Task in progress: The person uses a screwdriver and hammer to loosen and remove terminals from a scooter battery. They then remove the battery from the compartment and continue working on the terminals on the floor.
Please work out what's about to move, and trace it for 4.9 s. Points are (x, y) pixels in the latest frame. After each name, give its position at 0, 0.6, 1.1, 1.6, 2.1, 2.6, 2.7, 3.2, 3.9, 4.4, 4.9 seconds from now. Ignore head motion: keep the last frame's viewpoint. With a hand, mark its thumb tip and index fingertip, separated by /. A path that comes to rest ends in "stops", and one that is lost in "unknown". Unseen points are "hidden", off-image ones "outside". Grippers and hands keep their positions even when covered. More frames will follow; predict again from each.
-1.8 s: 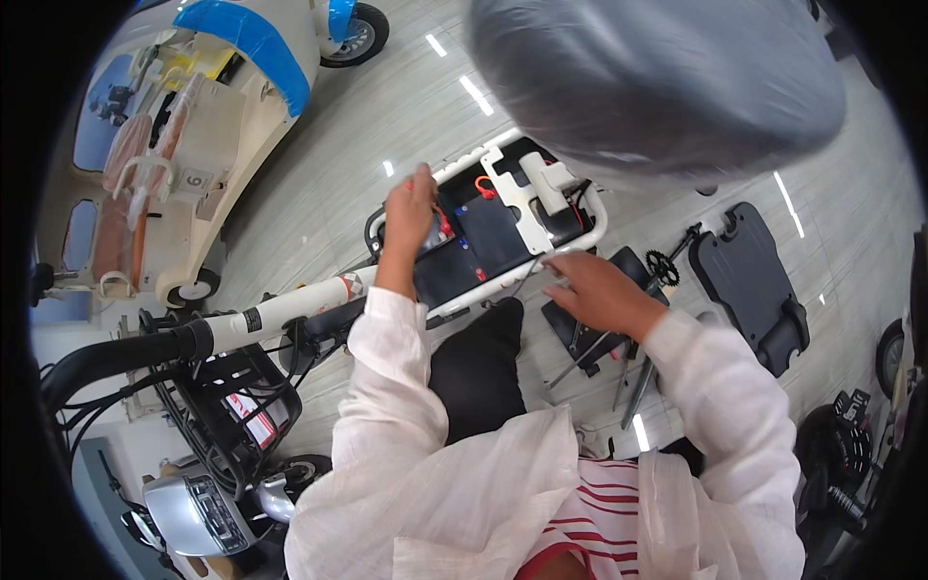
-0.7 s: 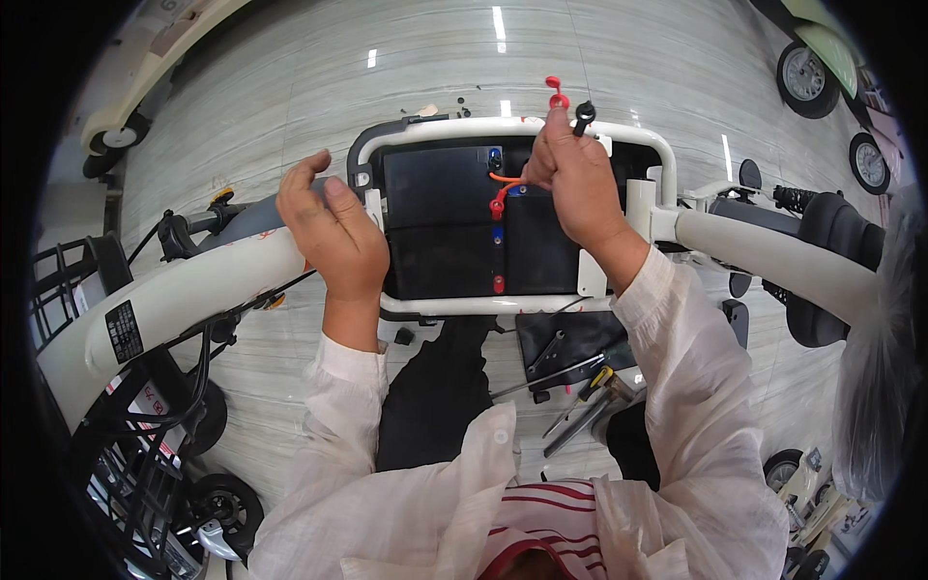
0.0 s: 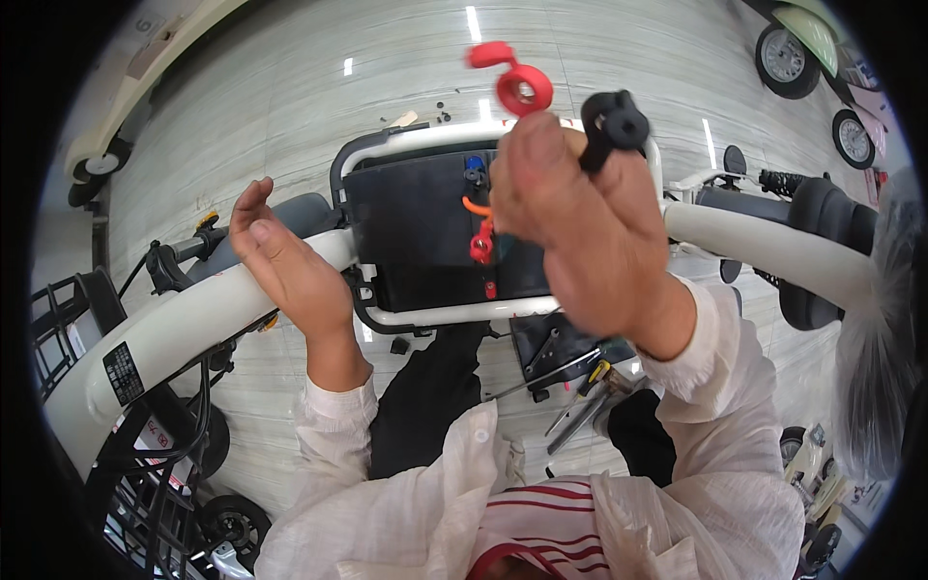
black and teal battery: (423, 210) (677, 437) (605, 468) (608, 440) (620, 430) (616, 426) (617, 426) (604, 417) (606, 417) (603, 421) (599, 414)
orange cable with red caps: (508, 167) (756, 473) (651, 496) (670, 444) (700, 464) stops
left hand: (253, 224)/(254, 186) (161, 367)/(196, 254) (531, 544)/(569, 455) (618, 500)/(634, 421) (642, 460)/(635, 384) (661, 410)/(647, 357) (664, 405)/(649, 354) (670, 393)/(652, 345) (685, 398)/(667, 362) (680, 394)/(662, 360) (687, 397)/(675, 367)
right hand: (533, 122)/(534, 216) (737, 472)/(709, 476) (631, 480)/(619, 493) (661, 425)/(639, 440) (690, 440)/(672, 421) (637, 415)/(649, 417) (638, 414)/(652, 422) (631, 407)/(633, 414) (633, 410)/(632, 418) (638, 398)/(636, 425) (644, 422)/(629, 418)

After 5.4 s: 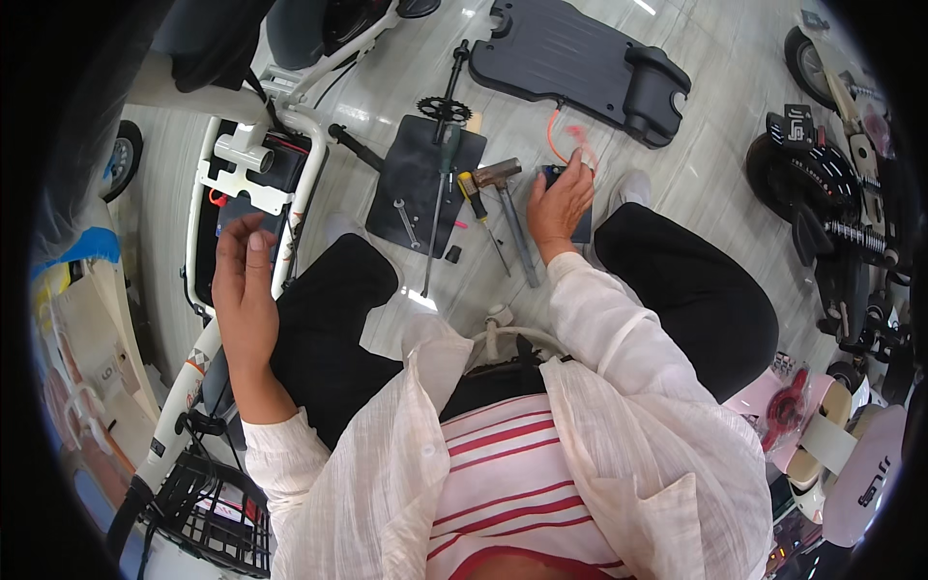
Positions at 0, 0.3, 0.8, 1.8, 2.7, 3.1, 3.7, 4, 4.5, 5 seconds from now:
orange cable with red caps: (586, 154) (592, 195) stops
yellow and black screwdriver: (478, 207) (479, 204) (474, 219) (609, 177) (595, 175) stops
left hand: (257, 235)/(259, 218) (251, 260)/(252, 242) (275, 265)/(272, 243) (484, 296)/(472, 273) (482, 294)/(471, 272) (477, 292)/(465, 270) unknown
right hand: (538, 173)/(571, 151) (475, 210)/(476, 199) (467, 224)/(480, 230) (607, 176)/(612, 159) (596, 178)/(608, 180) (592, 166)/(611, 167) (591, 171)/(608, 167) (593, 172)/(609, 170) (596, 174)/(614, 172) (600, 166)/(616, 173)

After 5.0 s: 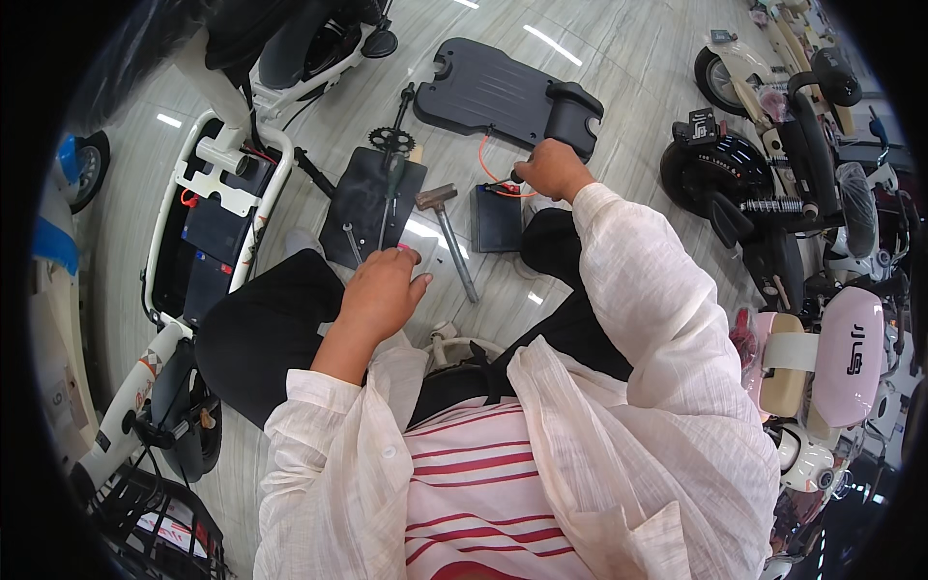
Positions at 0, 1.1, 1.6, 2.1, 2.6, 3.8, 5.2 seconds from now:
yellow and black screwdriver: (518, 175) (515, 176) (502, 191) (487, 239) (480, 243) (467, 235) (470, 237)
left hand: (424, 277)/(412, 259) (426, 279)/(415, 263) (434, 274)/(424, 266) (469, 227)/(496, 233) (484, 238)/(505, 243) (463, 226)/(482, 237) (430, 258)/(437, 262)
right hand: (523, 169)/(538, 176) (514, 163)/(537, 172) (504, 181)/(519, 181) (480, 247)/(481, 250) (471, 244)/(476, 248) (473, 239)/(486, 219) (467, 236)/(482, 217)

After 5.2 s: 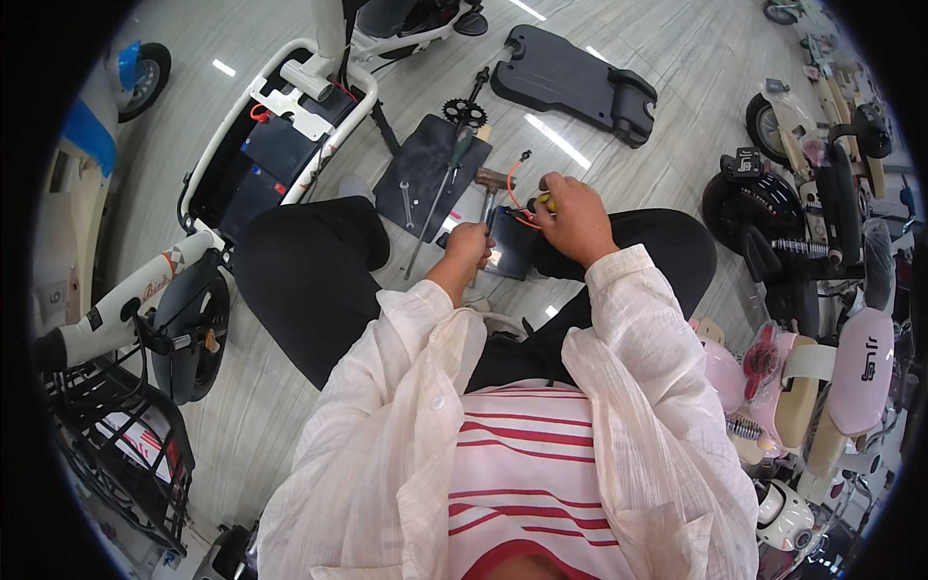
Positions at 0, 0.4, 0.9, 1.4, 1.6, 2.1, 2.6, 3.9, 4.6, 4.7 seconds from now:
left hand: (483, 227)/(488, 233) (480, 223)/(486, 231) (481, 224)/(485, 228) (482, 224)/(486, 228) (482, 225)/(485, 229) (482, 224)/(485, 228) (485, 225)/(486, 228) (479, 225)/(483, 229) (458, 233)/(461, 242) (456, 236)/(458, 243)

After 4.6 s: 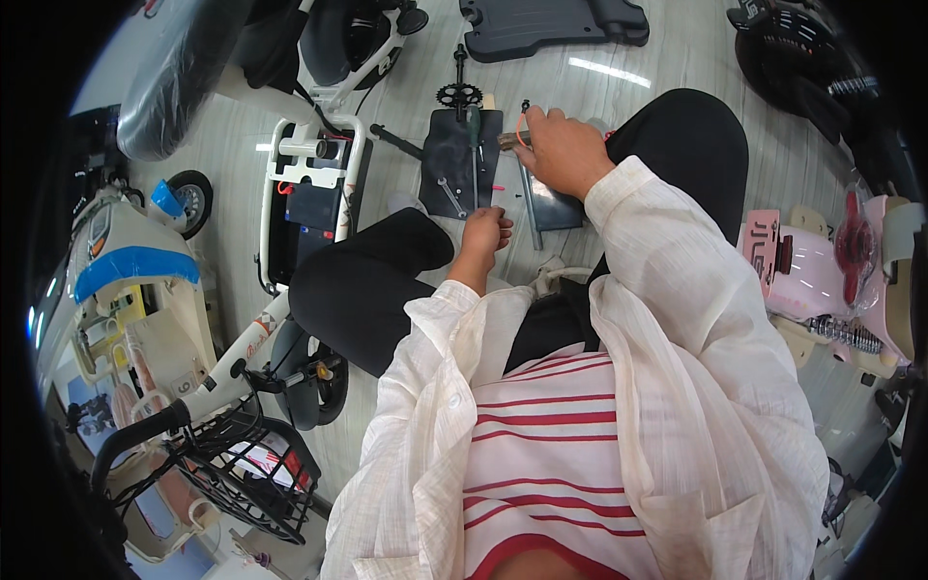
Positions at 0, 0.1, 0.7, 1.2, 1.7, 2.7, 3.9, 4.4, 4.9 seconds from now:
orange cable with red caps: (546, 171) (546, 171) (546, 171) (546, 171) (546, 171) (546, 171) (534, 163) (509, 207) (500, 222)
yellow and black screwdriver: hidden hidden hidden (534, 148) (532, 149) (533, 145) (515, 141) (489, 148) (488, 138)
left hand: (496, 206)/(504, 212) (495, 209)/(503, 214) (503, 205)/(511, 210) (514, 199)/(521, 204) (518, 194)/(526, 199) (531, 194)/(530, 189) (520, 162)/(527, 160) (482, 168)/(494, 167) (472, 181)/(481, 183)
right hand: (531, 149)/(540, 131) (529, 156)/(541, 138) (523, 155)/(533, 135) (533, 151)/(545, 136) (530, 146)/(538, 130) (528, 148)/(541, 125) (524, 151)/(526, 129) (492, 144)/(505, 130) (491, 116)/(511, 115)

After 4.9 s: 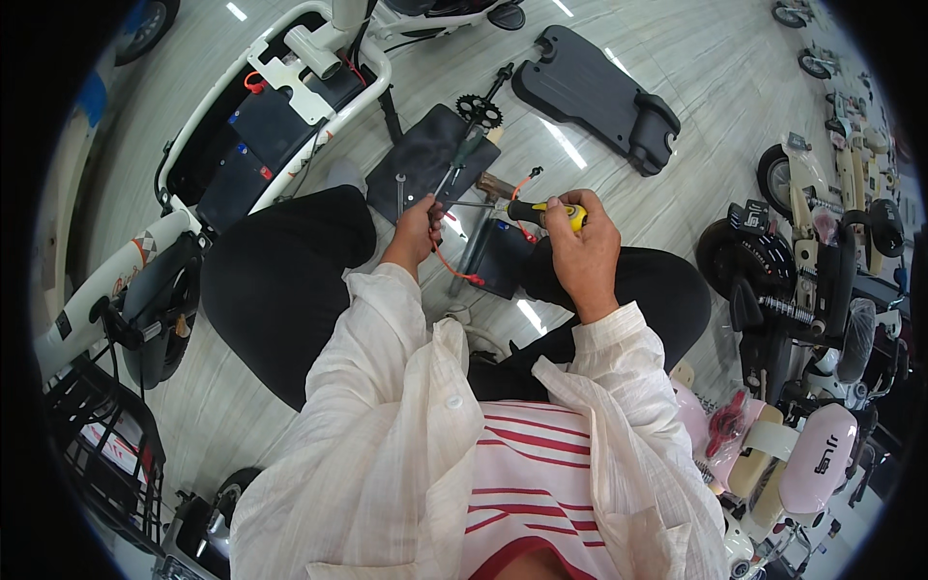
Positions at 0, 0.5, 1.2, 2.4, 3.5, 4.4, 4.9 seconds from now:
orange cable with red caps: (445, 262) (432, 281) (431, 170) (469, 178) stops
yellow and black screwdriver: (528, 212) (545, 216) (570, 238) (571, 247) (558, 248) (554, 256) (553, 256)
left hand: (429, 199)/(437, 206) (401, 243)/(396, 248) (411, 167)/(416, 164) (444, 203)/(437, 200) (569, 230)/(576, 257) (565, 254)/(578, 269) (566, 255)/(571, 270)
right hand: (552, 201)/(560, 206) (557, 208)/(569, 209) (575, 230)/(589, 231) (573, 243)/(588, 241) (571, 239)/(578, 269) (565, 253)/(567, 269) (562, 264)/(569, 274)

